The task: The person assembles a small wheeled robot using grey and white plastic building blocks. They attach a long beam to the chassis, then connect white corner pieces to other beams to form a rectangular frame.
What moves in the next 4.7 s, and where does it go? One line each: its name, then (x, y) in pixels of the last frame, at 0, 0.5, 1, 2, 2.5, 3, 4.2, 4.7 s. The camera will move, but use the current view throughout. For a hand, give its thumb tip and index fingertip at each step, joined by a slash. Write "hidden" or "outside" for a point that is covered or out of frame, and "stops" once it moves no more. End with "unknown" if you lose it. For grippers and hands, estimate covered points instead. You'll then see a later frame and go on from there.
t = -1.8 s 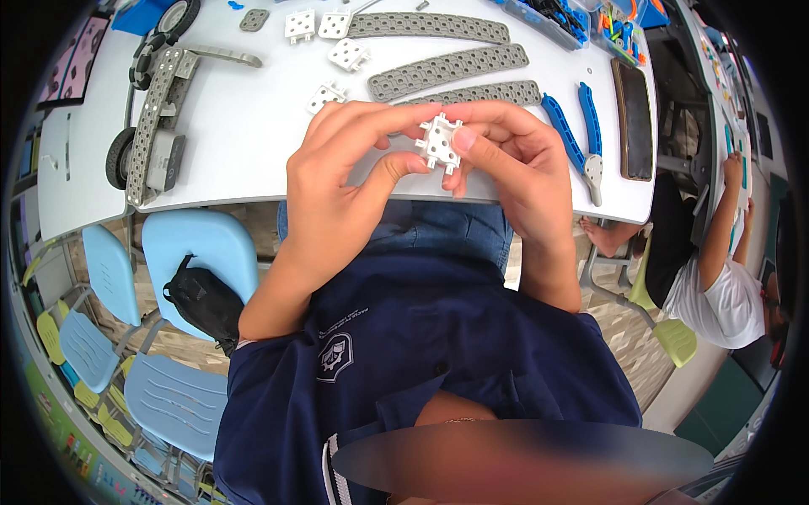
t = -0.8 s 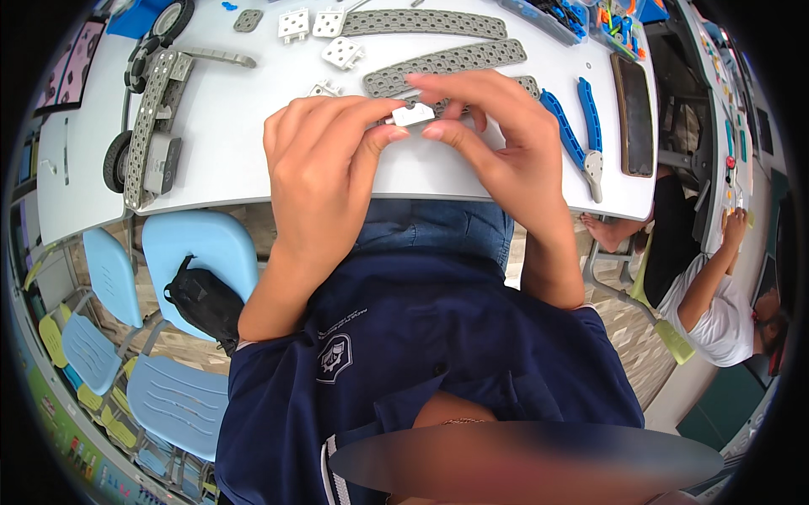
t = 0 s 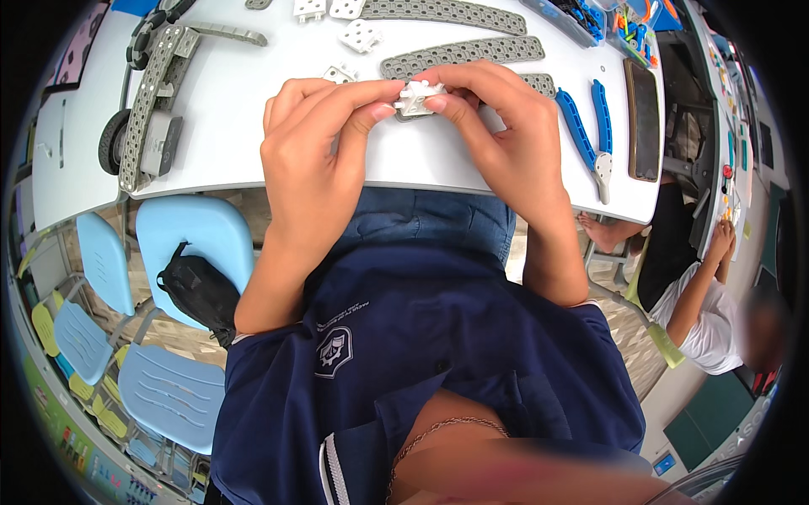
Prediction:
white corner connector: (339, 76) (339, 76) (339, 76) (338, 85) (406, 76) (406, 57) hidden hidden
left hand: (382, 103)/(394, 88) (402, 117)/(397, 92) (395, 124)/(390, 110) (334, 98)/(315, 83) (385, 87)/(379, 67) (399, 78)/(393, 36) unknown
right hand: (431, 100)/(424, 77) (440, 108)/(414, 84) (439, 126)/(416, 95) (463, 106)/(451, 55) (430, 83)/(417, 49) (420, 82)/(412, 43) (464, 81)/(460, 54) (461, 83)/(462, 59)

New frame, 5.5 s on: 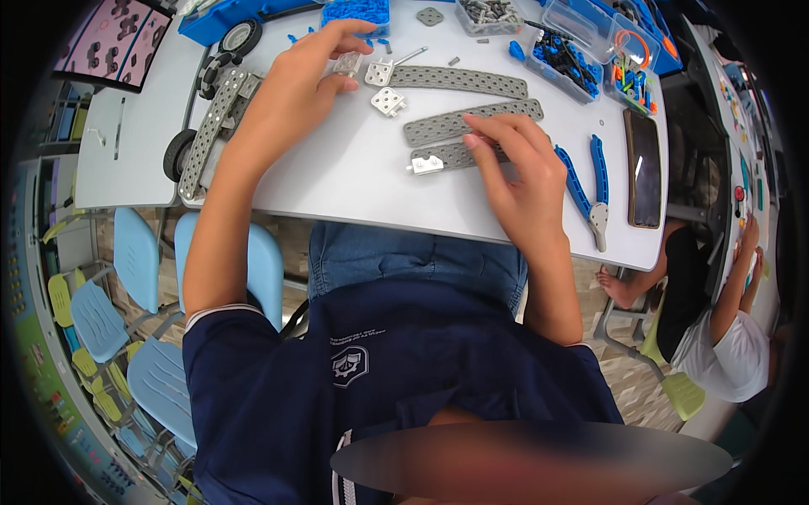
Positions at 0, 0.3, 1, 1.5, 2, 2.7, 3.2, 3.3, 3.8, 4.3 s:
white corner connector: (346, 64) (370, 78) (424, 111) (433, 112) (346, 70) (329, 131) (327, 113) (325, 103) hidden hidden
left hand: (349, 86)/(369, 29) (374, 102)/(352, 24) (417, 112)/(412, 66) (418, 120)/(422, 84) (338, 79)/(340, 46) (289, 112)/(342, 95) (295, 73)/(350, 62) (295, 63)/(349, 52) outside outside
right hand: (469, 140)/(471, 121) (468, 138)/(469, 119) (446, 112)/(438, 91) (447, 116)/(444, 109) (467, 102)/(458, 90) (404, 99)/(374, 91) (369, 104)/(316, 87) (361, 101)/(306, 78) (508, 224)/(499, 201) (540, 211)/(542, 191)

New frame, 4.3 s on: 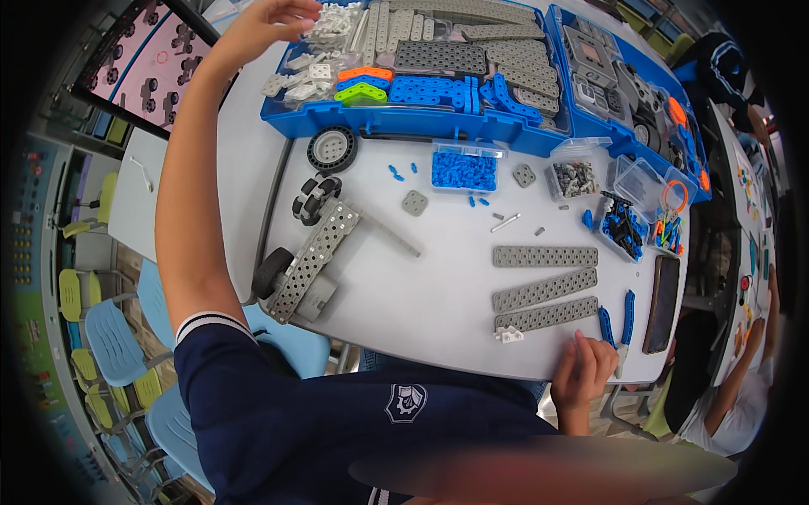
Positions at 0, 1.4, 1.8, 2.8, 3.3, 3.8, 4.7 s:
white corner connector: hidden hidden hidden (536, 288) (548, 277) (544, 284) (511, 310)
white corner connector: hidden hidden hidden (463, 270) (464, 283) (465, 298) (465, 298)
left hand: (303, 29)/(312, 11) (313, 25)/(298, 12) (306, 13)/outside (477, 273)/(465, 264) (470, 287)/(471, 272) (479, 299)/(482, 288) (491, 337)/(508, 293)
right hand: (575, 344)/(580, 332) (574, 342)/(576, 331) (573, 342)/(576, 330) (535, 290)/(528, 272) (549, 283)/(547, 258) (541, 294)/(542, 266) (527, 313)/(525, 300)

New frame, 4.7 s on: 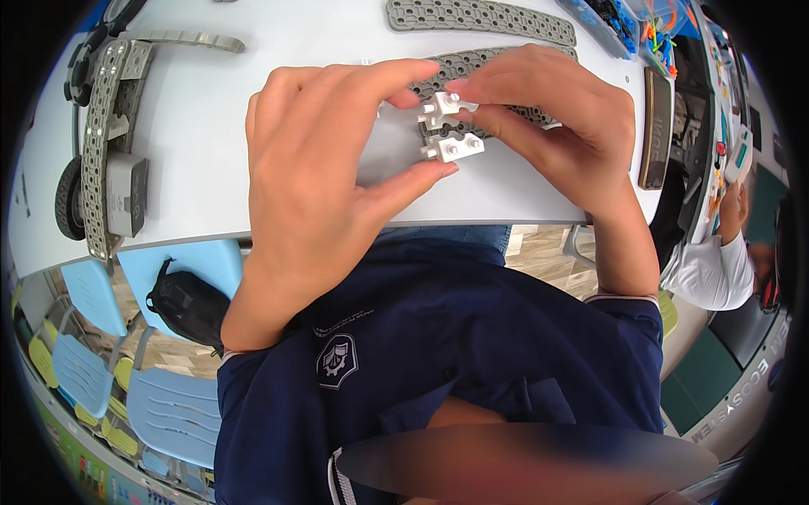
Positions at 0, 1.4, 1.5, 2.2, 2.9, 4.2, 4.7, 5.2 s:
white corner connector: (456, 148) (456, 148) (456, 148) (456, 148) (456, 148) (456, 148) (471, 188) (448, 162)
white corner connector: (446, 109) (447, 139) (448, 139) (448, 147) (429, 100) (456, 154) (446, 150) (437, 130)
grey perforated beam: (525, 116) (525, 116) (525, 116) (525, 116) (486, 148) (498, 156) (496, 154) (491, 144)
left hand: (422, 161)/(432, 69) (415, 164)/(447, 85) (416, 163)/(449, 85) (407, 137)/(420, 110) (402, 118)/(412, 68) (439, 161)/(439, 130) (443, 198)/(443, 82) (425, 177)/(426, 76)
right hand: (476, 113)/(468, 85) (480, 145)/(489, 121) (480, 144)/(488, 122) (462, 144)/(461, 117) (487, 174)/(489, 131) (468, 129)/(452, 120) (477, 123)/(462, 119) (477, 104)/(465, 103)

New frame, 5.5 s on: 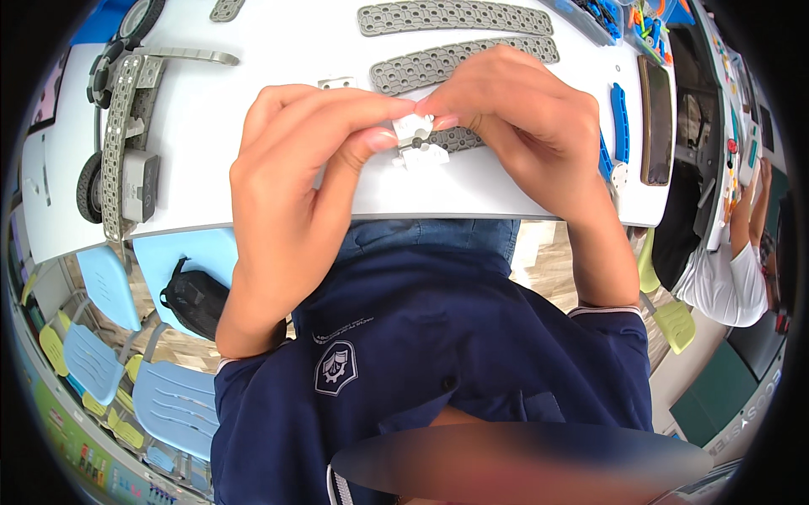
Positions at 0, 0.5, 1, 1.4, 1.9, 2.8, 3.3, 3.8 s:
white corner connector: (412, 129) (426, 137) (422, 150) (420, 150) (415, 121) stops
white corner connector: (335, 86) (335, 86) (335, 86) (335, 86) (335, 86) (431, 23) (595, 468) (596, 482)
left hand: (379, 136)/(390, 107) (374, 143)/(397, 125) (376, 137)/(397, 146) (372, 138)/(390, 146) outside unknown
right hand: (460, 113)/(444, 110) (471, 137)/(446, 106) (455, 162)/(445, 129) (453, 160)/(442, 128) (442, 93)/(416, 55) (445, 57)/outside (558, 450)/outside (588, 463)/outside

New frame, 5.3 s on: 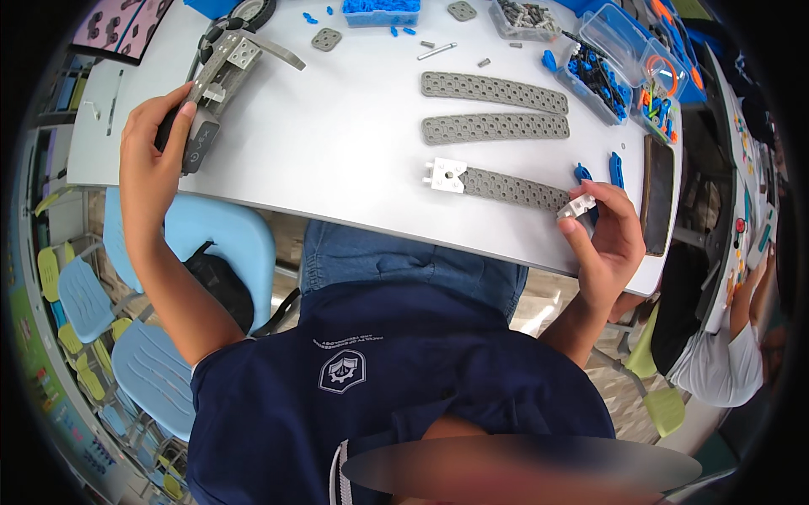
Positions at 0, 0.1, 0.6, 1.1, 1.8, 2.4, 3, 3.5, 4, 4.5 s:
white corner connector: (445, 183) (445, 183) (445, 183) (445, 183) (445, 183) (443, 180) (446, 190) (432, 197) (437, 199) (442, 198)
white corner connector: (447, 168) (447, 168) (447, 168) (447, 168) (447, 168) (446, 165) (447, 175) (431, 180) (437, 184) (443, 182)
white corner connector: (576, 207) (574, 206) (556, 205) (556, 202) (569, 197) (566, 197) (571, 197) (577, 198) (556, 197) (543, 195)
grey wheeled robot chassis: (212, 95) (217, 96) (219, 99) (250, 98) (251, 90) stops
left hand: (189, 106)/(188, 86) (194, 108)/(192, 86) (211, 115)/(200, 84) (223, 115)/(226, 73) (386, 186)/(383, 138) (445, 192)/(460, 132) (448, 198)/(456, 164) (435, 202)/(440, 168) (440, 207)/(444, 173) (444, 208)/(450, 172)
right hand: (553, 221)/(582, 183) (551, 221)/(580, 183) (534, 223)/(560, 180) (535, 219)/(560, 176) (553, 206)/(574, 170) (549, 206)/(572, 175) (551, 208)/(574, 187) (561, 202)/(586, 172) (540, 208)/(570, 165) (537, 209)/(561, 173)

